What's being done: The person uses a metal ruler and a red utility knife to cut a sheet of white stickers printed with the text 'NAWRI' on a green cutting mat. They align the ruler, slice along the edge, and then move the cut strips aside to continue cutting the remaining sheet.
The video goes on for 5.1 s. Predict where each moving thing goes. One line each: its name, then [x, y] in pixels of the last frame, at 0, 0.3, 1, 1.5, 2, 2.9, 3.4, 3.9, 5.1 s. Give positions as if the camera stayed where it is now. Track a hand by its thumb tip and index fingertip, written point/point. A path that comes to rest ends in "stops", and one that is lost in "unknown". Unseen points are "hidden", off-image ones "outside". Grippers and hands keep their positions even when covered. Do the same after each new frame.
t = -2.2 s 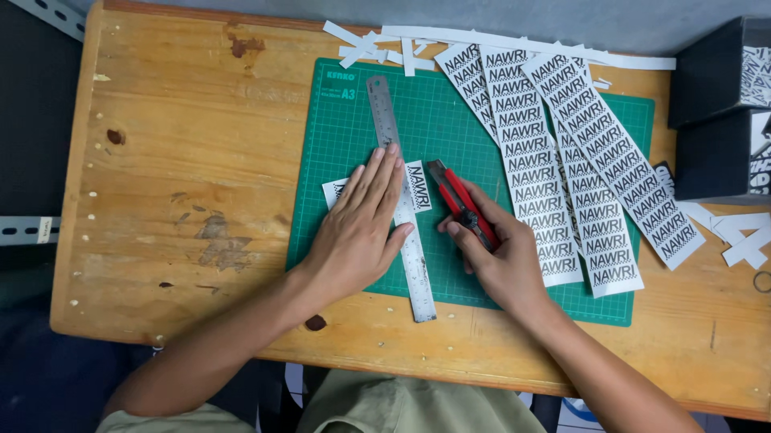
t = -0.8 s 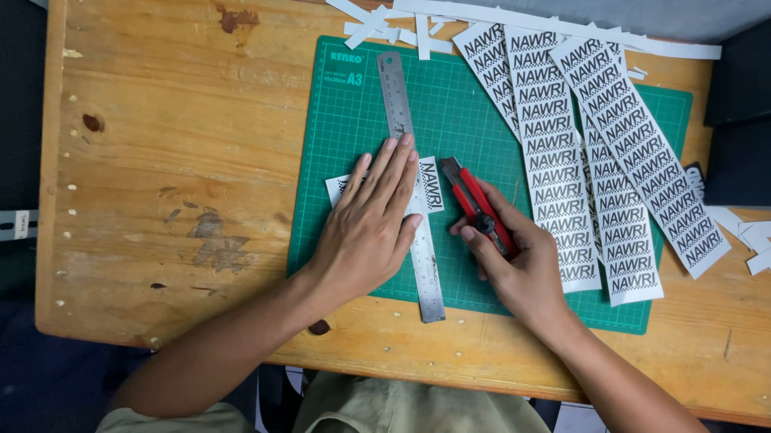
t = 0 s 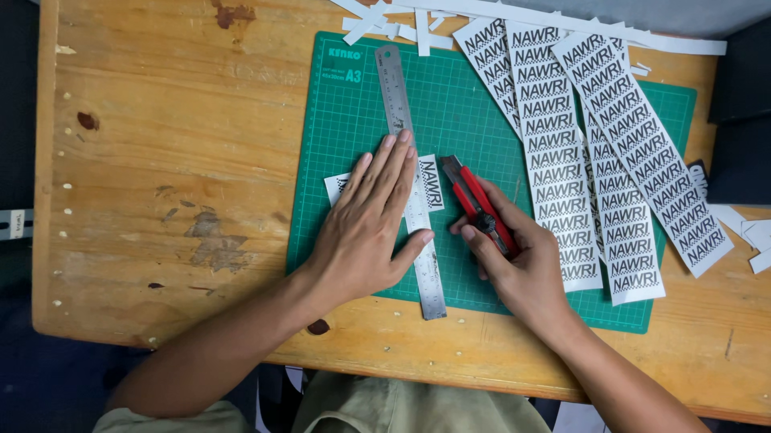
left hand: [434, 231]/[417, 150] [435, 233]/[415, 160] [435, 244]/[415, 180] [435, 243]/[414, 182] [435, 251]/[413, 184] stops

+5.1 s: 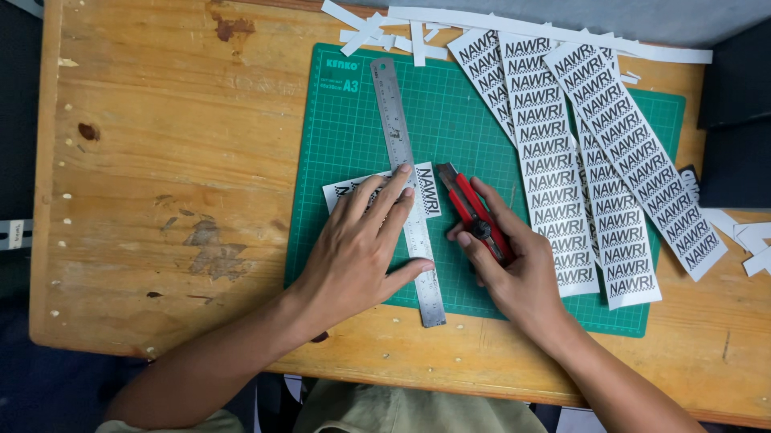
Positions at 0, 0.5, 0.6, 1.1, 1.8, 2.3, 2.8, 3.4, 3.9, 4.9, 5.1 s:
red utility knife: [473, 213] [473, 213] [473, 213] [474, 213] [466, 215] [442, 208] [434, 206] [436, 240] [455, 264] [439, 217] [482, 217]
short NAWRI sticker strip: [381, 201] [380, 202] [380, 202] [381, 201] [376, 205] [364, 212] [362, 210] [366, 207] [368, 212] stops
left hand: [434, 262]/[409, 196] [435, 262]/[411, 195] [434, 264]/[411, 195] [435, 265]/[411, 196] [433, 267]/[408, 195] [427, 268]/[407, 198] [426, 266]/[405, 212] [427, 264]/[406, 208] [436, 263]/[411, 199] [432, 265]/[409, 205] [433, 264]/[418, 187]
right hand: [462, 238]/[472, 182] [463, 238]/[471, 181] [462, 238]/[472, 182] [463, 237]/[473, 181] [460, 237]/[464, 185] [445, 234]/[444, 174] [445, 235]/[428, 173] [455, 277]/[434, 213] [461, 294]/[453, 228] [451, 242]/[436, 178] [479, 236]/[482, 187]

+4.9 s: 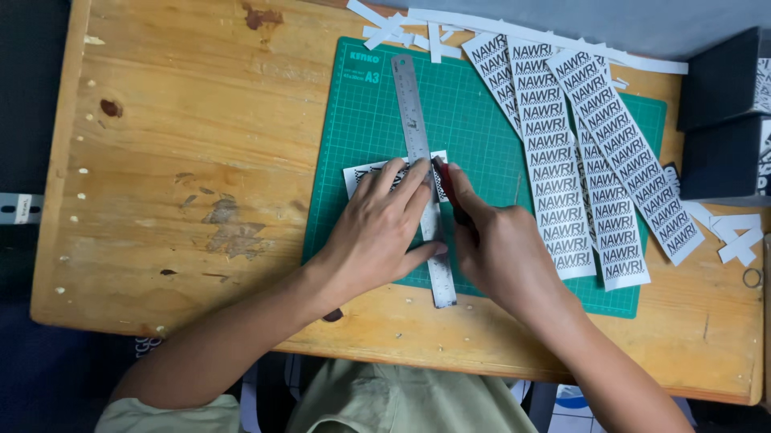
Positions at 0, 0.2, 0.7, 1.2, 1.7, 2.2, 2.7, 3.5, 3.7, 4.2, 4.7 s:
metal ruler: [424, 182] [424, 179] [424, 182] [448, 185] [455, 189] [455, 189] [455, 189] [438, 181] [438, 180] [432, 187] [433, 176]
red utility knife: [454, 198] [495, 198] [501, 201] [557, 205] outside outside [701, 155] [499, 199] [488, 200] stops
short NAWRI sticker strip: [398, 184] [398, 184] [412, 182] [470, 180] [493, 185] [493, 185] [493, 185] [431, 180] [429, 177] [424, 170] [428, 164]
single NAWRI sticker: [441, 176] [441, 176] [447, 176] [495, 157] [756, 74] outside hidden hidden hidden hidden hidden
left hand: [445, 246]/[426, 187] [447, 244]/[437, 169] [448, 244]/[452, 171] [475, 242]/[506, 163] [664, 184]/[768, 84] [723, 142]/outside [541, 160]/[599, 134] [426, 190]/[449, 148] [448, 215]/[447, 144] [448, 225]/[433, 149] [447, 213]/[434, 144]
right hand: [465, 223]/[452, 161] [493, 216]/[495, 171] [503, 220]/[487, 177] [550, 221]/[543, 171] [753, 184]/outside outside [682, 169]/[726, 120] [497, 214]/[502, 169] [486, 216]/[492, 172] stops

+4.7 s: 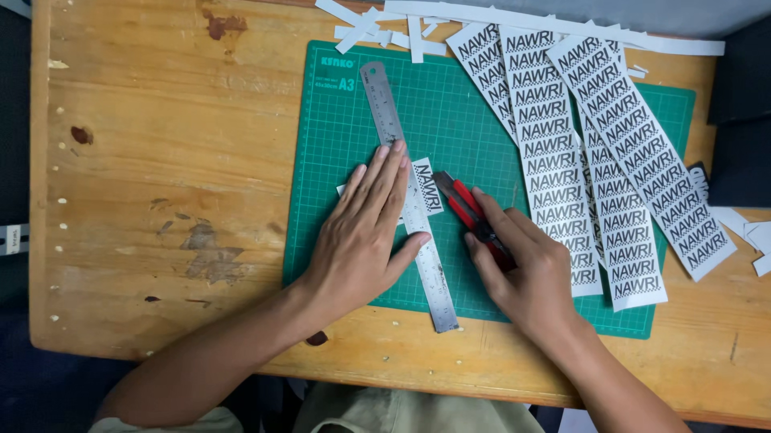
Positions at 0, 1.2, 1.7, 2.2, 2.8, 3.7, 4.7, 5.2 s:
left hand: [430, 232]/[411, 161] [433, 245]/[409, 160] [436, 244]/[412, 176] [438, 250]/[412, 180] [438, 249]/[415, 187] stops

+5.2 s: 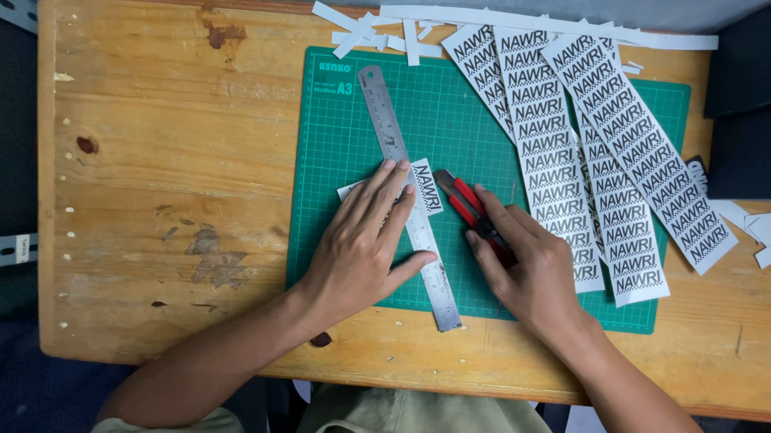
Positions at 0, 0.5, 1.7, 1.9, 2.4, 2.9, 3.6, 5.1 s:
red utility knife: [476, 218] [476, 212] [433, 223] [441, 241] [453, 260] [451, 202] [449, 254] [484, 204]
right hand: [472, 235]/[478, 187] [474, 237]/[482, 175] [451, 263]/[424, 188] [460, 288]/[434, 210] [472, 298]/[450, 224] [461, 230]/[446, 164] [469, 295]/[445, 230] [483, 224]/[479, 175]

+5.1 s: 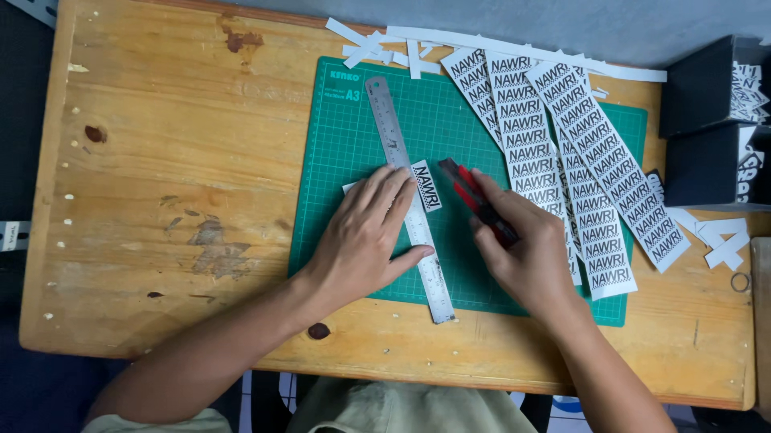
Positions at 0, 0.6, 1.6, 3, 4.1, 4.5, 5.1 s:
red utility knife: [478, 202] [430, 202] [483, 211] [700, 156] [733, 151] [745, 151] [560, 168]
short NAWRI sticker strip: [393, 197] [391, 198] [385, 202] [384, 216] [384, 216] [384, 216] [382, 202]
single NAWRI sticker: [426, 185] [426, 185] [427, 192] [729, 91] outside outside hidden
left hand: [433, 248]/[417, 181] [428, 252]/[412, 186] [429, 248]/[422, 190] [624, 133]/[740, 84] [674, 137]/[769, 89] [672, 107]/outside [415, 195]/[424, 157]
right hand: [477, 220]/[474, 175] [445, 227]/[430, 175] [492, 237]/[478, 197] [690, 161]/[725, 129] [730, 152]/[755, 134] [741, 150]/outside [542, 196]/[571, 137]

